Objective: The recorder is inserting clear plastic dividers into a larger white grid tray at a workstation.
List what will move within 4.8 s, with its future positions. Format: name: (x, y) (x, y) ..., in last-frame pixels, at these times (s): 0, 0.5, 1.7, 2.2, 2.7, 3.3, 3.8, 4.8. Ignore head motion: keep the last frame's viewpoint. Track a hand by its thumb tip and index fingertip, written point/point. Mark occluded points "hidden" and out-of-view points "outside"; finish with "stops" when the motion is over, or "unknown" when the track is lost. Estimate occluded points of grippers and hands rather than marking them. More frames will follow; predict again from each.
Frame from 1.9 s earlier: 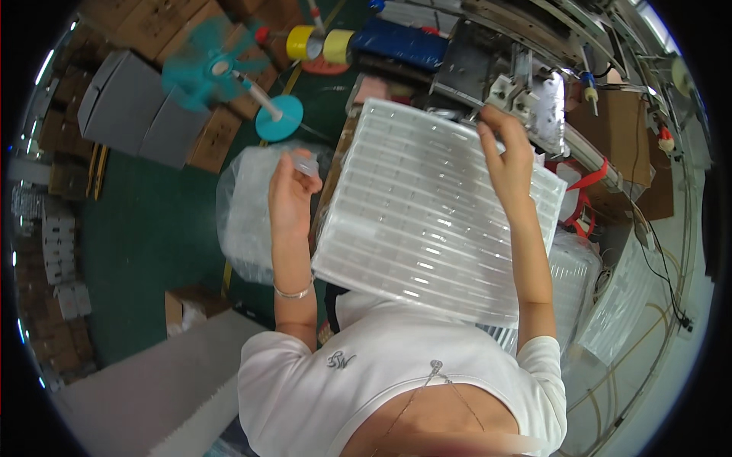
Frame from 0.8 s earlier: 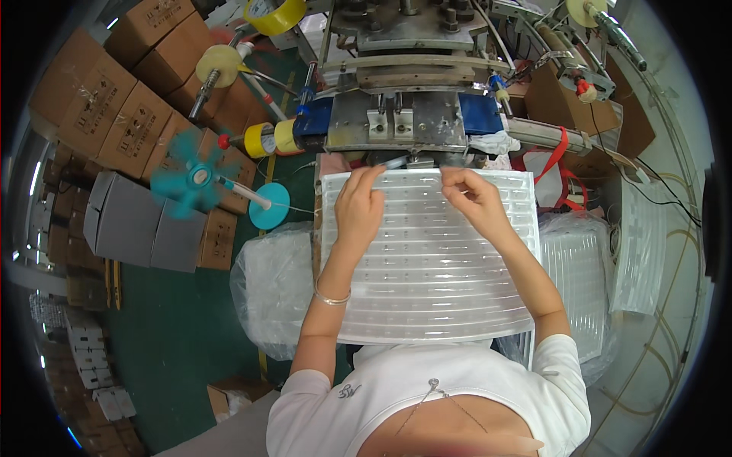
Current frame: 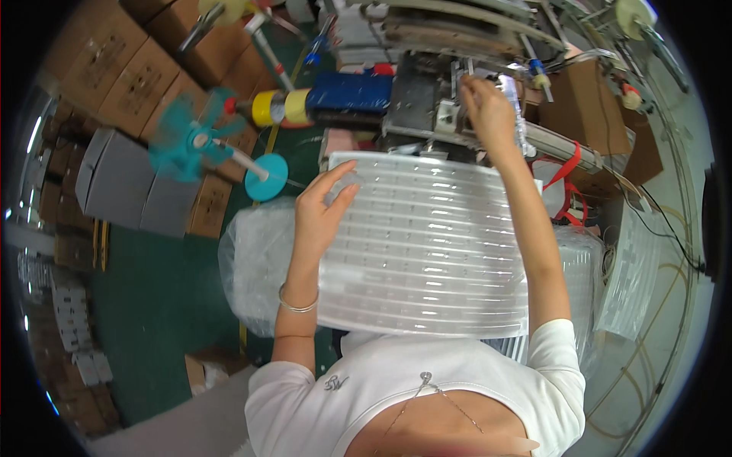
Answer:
clear plastic cap: (351, 230) (323, 270) hidden hidden hidden hidden hidden hidden
clear plastic cap: (344, 181) (333, 272) hidden hidden hidden hidden hidden hidden
clear plastic cap: (467, 82) (462, 85) (425, 80) (382, 136) (363, 172) (371, 196) (393, 202) (396, 168)
clear plastic cap: hidden (366, 269) (490, 134) (467, 81) (462, 81) (462, 81) (462, 81) hidden
clear plastic cap: hidden hidden hidden hidden (382, 271) (382, 273) (380, 269) (498, 159)
left hand: (359, 189)/(351, 171) (333, 280)/(333, 269) (438, 99)/(433, 78) (387, 147)/(384, 127) (345, 162)/(356, 162) (353, 182)/(369, 181) (376, 187)/(390, 183) (397, 173)/(403, 155)
right hand: (465, 90)/(466, 79) (384, 271)/(367, 259) (484, 146)/(490, 127) (460, 86)/(465, 76) (396, 278)/(386, 271) (395, 284)/(390, 280) (390, 286)/(383, 280) (494, 172)/(493, 155)

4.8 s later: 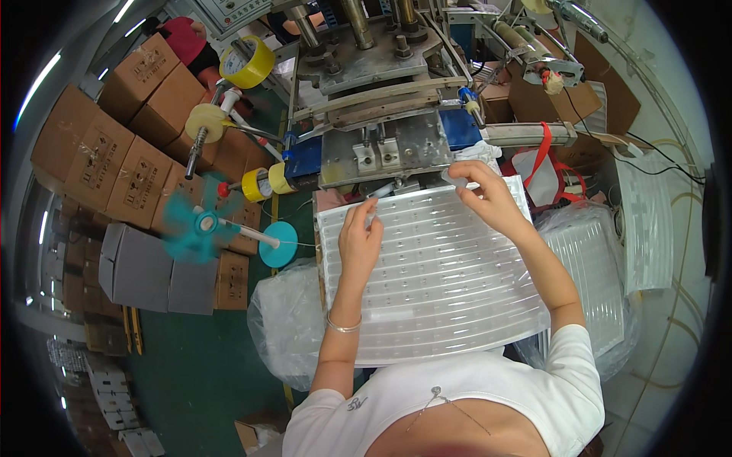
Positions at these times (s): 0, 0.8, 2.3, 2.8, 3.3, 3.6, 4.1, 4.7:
clear plastic cap: (371, 215) hidden (397, 312) hidden hidden hidden hidden hidden
clear plastic cap: hidden (373, 218) (408, 312) hidden hidden hidden hidden hidden
clear plastic cap: (454, 177) (408, 118) hidden (382, 124) (384, 195) (359, 221) (371, 231) (379, 218)
clear plastic cap: hidden hidden (441, 236) (453, 174) (405, 113) (395, 129) (395, 129) (396, 166)
clear plastic cap: hidden hidden hidden hidden hidden hidden (436, 307) (464, 176)
left hand: (374, 219)/(375, 201) (381, 223)/(373, 202) (396, 324)/(401, 312) (406, 170)/(395, 146) (396, 202)/(388, 184) (373, 223)/(359, 208) (386, 235)/(375, 221) (378, 222)/(383, 213)
right hand: (458, 190)/(452, 174) (408, 126)/(405, 112) (449, 241)/(451, 232) (464, 183)/(456, 163) (412, 126)/(412, 112) (432, 192)/(427, 171) (451, 311)/(437, 307) (467, 185)/(461, 174)

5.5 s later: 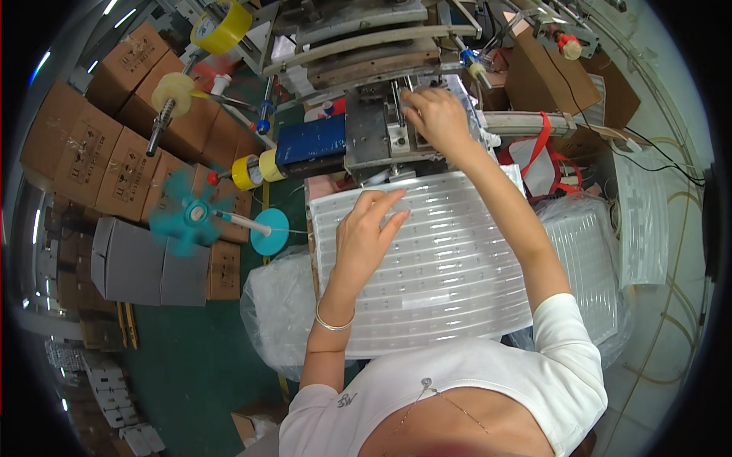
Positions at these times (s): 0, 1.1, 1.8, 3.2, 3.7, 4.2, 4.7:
clear plastic cap: (393, 206) (446, 285) hidden hidden hidden hidden hidden
clear plastic cap: (407, 101) hidden (378, 103) (382, 226) (376, 216) hidden hidden
clear plastic cap: hidden (471, 203) (421, 121) hidden hidden (392, 98) (443, 235)
clear plastic cap: hidden hidden hidden (468, 288) (465, 181) (451, 117) (403, 98)
left hand: (402, 215)/(397, 191) (432, 306)/(440, 297) (394, 124)/(383, 107) (385, 222)/(392, 217) (379, 214)/(382, 204) (410, 116)/(400, 104) (445, 244)/(445, 227)
right hand: (405, 112)/(405, 96) (468, 216)/(463, 196) (424, 132)/(423, 114) (475, 295)/(467, 291) (460, 195)/(459, 184) (445, 129)/(446, 113) (404, 113)/(405, 96)

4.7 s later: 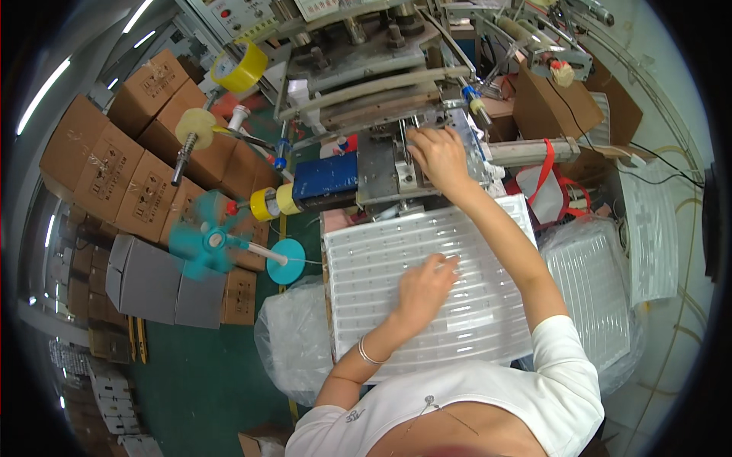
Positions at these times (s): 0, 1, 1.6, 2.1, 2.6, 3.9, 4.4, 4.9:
clear plastic cap: (450, 265) (488, 311) hidden hidden hidden hidden hidden hidden
clear plastic cap: (411, 136) hidden (373, 139) (410, 145) (402, 187) (408, 258) (373, 245) hidden
clear plastic cap: hidden (507, 246) (486, 198) (430, 148) (405, 141) hidden (380, 138) (406, 134)
clear plastic cap: hidden hidden hidden hidden hidden (506, 306) (483, 191) (458, 151)
left hand: (451, 273)/(451, 257) (477, 327)/(484, 320) (425, 236)/(425, 215) (424, 163)/(419, 150) (413, 199)/(415, 185) (409, 262)/(415, 253) (375, 245)/(375, 231) (423, 154)/(413, 139)
right hand: (412, 149)/(413, 133) (508, 259)/(502, 246) (493, 203)/(488, 190) (431, 153)/(429, 137) (410, 151)/(408, 141) (518, 310)/(510, 304) (491, 200)/(490, 190) (453, 160)/(454, 143)

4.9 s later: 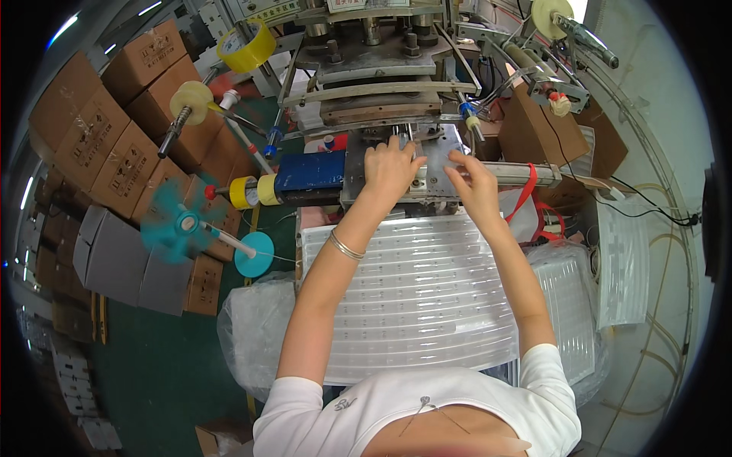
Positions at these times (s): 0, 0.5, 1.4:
clear plastic cap: (403, 141) (416, 245) (496, 312)
clear plastic cap: (453, 163) (408, 138) hidden
left hand: (417, 162)/(410, 146) (427, 258)/(423, 235) (485, 329)/(493, 321)
right hand: (447, 171)/(450, 156) (421, 158)/(424, 140) (528, 276)/(527, 264)

